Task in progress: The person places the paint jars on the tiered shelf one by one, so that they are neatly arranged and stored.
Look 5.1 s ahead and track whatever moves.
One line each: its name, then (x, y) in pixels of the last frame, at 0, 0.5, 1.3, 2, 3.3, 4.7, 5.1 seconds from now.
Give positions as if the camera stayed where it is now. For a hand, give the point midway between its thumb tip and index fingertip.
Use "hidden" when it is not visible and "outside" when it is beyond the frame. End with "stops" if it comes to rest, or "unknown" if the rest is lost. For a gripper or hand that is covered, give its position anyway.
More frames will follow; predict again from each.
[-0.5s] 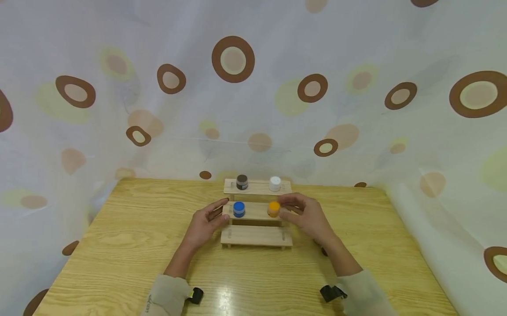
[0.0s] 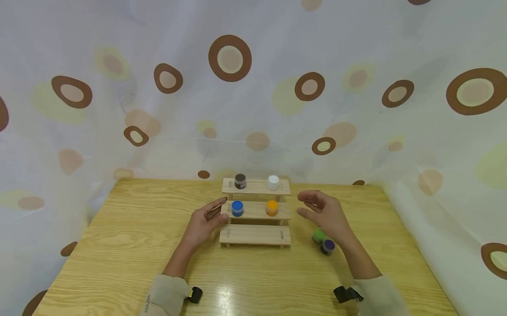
purple paint jar: (327, 247) (327, 247) (327, 247) (328, 247) (334, 226) (248, 225) (238, 224)
right hand: (303, 202) (319, 202) (336, 222) (328, 235) (332, 220) (250, 221) (238, 221)

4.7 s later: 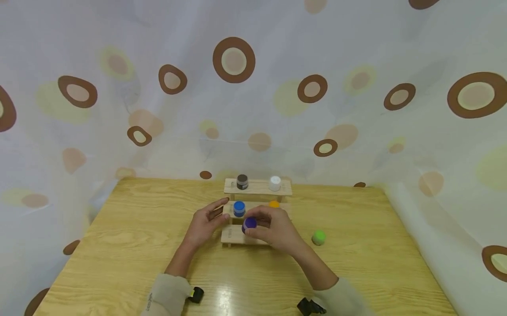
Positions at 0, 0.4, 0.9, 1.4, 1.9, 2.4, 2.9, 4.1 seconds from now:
purple paint jar: (250, 226) (239, 224) (237, 232) stops
right hand: (251, 222) (240, 221) (238, 228) (254, 229) (285, 227) (315, 225) (324, 230) (324, 225)

